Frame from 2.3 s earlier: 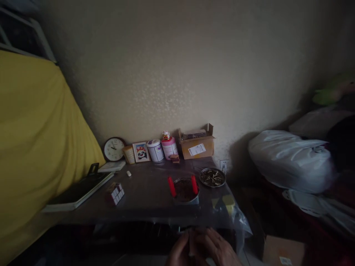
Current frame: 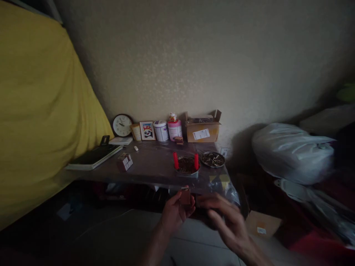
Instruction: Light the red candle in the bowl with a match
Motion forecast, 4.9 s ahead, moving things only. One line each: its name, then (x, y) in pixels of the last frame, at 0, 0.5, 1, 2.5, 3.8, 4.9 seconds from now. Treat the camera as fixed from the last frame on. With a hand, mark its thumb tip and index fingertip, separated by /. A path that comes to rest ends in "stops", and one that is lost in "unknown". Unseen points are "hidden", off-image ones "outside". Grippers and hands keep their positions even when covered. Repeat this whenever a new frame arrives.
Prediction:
small brown matchbox: (185, 196) (182, 198) (185, 201) (189, 210) (181, 200) (186, 196)
left hand: (181, 192)/(189, 188) (179, 192)/(186, 187) (182, 194)/(188, 189) (190, 201)/(195, 197) (180, 194)/(183, 191) (185, 194)/(188, 190)

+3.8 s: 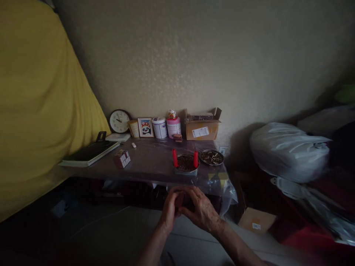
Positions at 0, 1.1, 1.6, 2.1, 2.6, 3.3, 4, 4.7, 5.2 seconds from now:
small brown matchbox: (180, 199) (185, 195) (184, 193) (186, 192) (187, 193) (187, 193) (187, 192) (185, 190) (182, 186)
wooden match: hidden (193, 188) (201, 183) (193, 189) (192, 188) (191, 189) stops
right hand: (183, 209)/(180, 190) (197, 186)/(196, 182) (206, 179)/(204, 176) (199, 184)/(195, 183) (196, 187)/(195, 187) (196, 189)/(193, 187) (196, 190)/(192, 187) stops

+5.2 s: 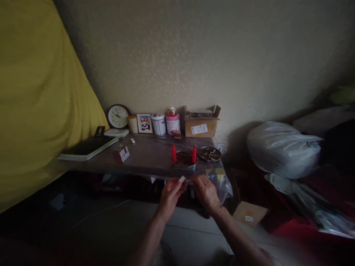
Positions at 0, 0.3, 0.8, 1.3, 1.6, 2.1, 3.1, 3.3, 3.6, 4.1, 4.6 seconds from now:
wooden match: (189, 181) (198, 176) (193, 178) (191, 183) (191, 180) (201, 171) (202, 172) (193, 176) (190, 179) (202, 170) (212, 166)
right hand: (197, 183)/(191, 184) (203, 177)/(200, 178) (200, 181)/(197, 182) (196, 184)/(193, 183) (199, 182)/(195, 180) (207, 173)/(206, 174) (207, 173)/(205, 174) (199, 179)/(197, 180) (197, 184)/(192, 183) (209, 172)/(206, 173) (219, 168)/(216, 169)

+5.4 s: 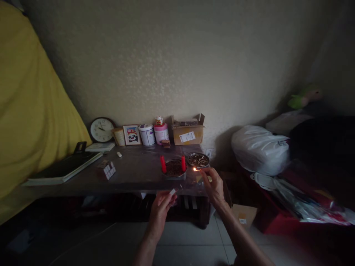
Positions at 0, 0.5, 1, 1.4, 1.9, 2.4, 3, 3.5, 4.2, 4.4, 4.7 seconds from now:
wooden match: (197, 170) (193, 162) (190, 156) (187, 155) (185, 155) (186, 154) (186, 155) (187, 154) (208, 160) (209, 158) (215, 154)
right hand: (203, 172)/(201, 174) (199, 164)/(197, 164) (195, 157)/(195, 158) (192, 156)/(192, 158) (191, 155)/(191, 157) (191, 155)/(191, 157) (191, 155)/(190, 157) (192, 155)/(192, 156) (213, 159)/(213, 161) (218, 159)/(215, 163) (217, 157)/(214, 160)

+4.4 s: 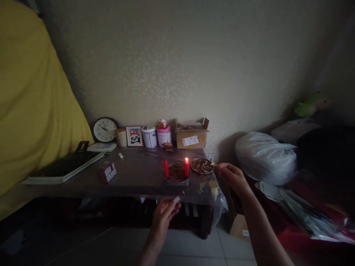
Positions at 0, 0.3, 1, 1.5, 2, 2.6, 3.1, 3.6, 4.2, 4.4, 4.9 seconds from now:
small brown matchbox: (176, 200) (177, 201) (178, 203) (179, 204) (178, 211) (177, 210) (179, 208) (181, 209) stops
wooden match: (215, 165) (220, 161) (205, 161) hidden hidden hidden hidden hidden hidden hidden hidden
left hand: (174, 201)/(176, 201) (174, 201)/(175, 202) (174, 203)/(174, 205) (177, 205)/(177, 206) (184, 210)/(184, 208) (182, 213)/(183, 205) (178, 210)/(178, 208) (177, 210)/(179, 210) (178, 205)/(183, 204) stops
right hand: (225, 166)/(221, 170) (223, 164)/(219, 167) (206, 162)/(205, 163) (206, 169)/(204, 169) (184, 209)/(181, 207) (184, 210)/(181, 210) (185, 209)/(182, 204) (186, 212)/(184, 205) (186, 215)/(179, 207) stops

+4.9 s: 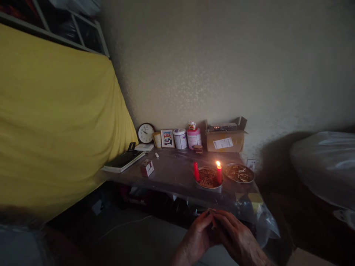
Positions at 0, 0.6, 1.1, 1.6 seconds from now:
small brown matchbox: (213, 222) (213, 222) (214, 229) (214, 236)
left hand: (212, 214)/(217, 215) (212, 212)/(219, 213) (212, 215)/(221, 222) (214, 219)/(220, 232)
right hand: (218, 227)/(210, 216) (218, 227)/(210, 216) (221, 223)/(218, 229) (223, 230)/(222, 235)

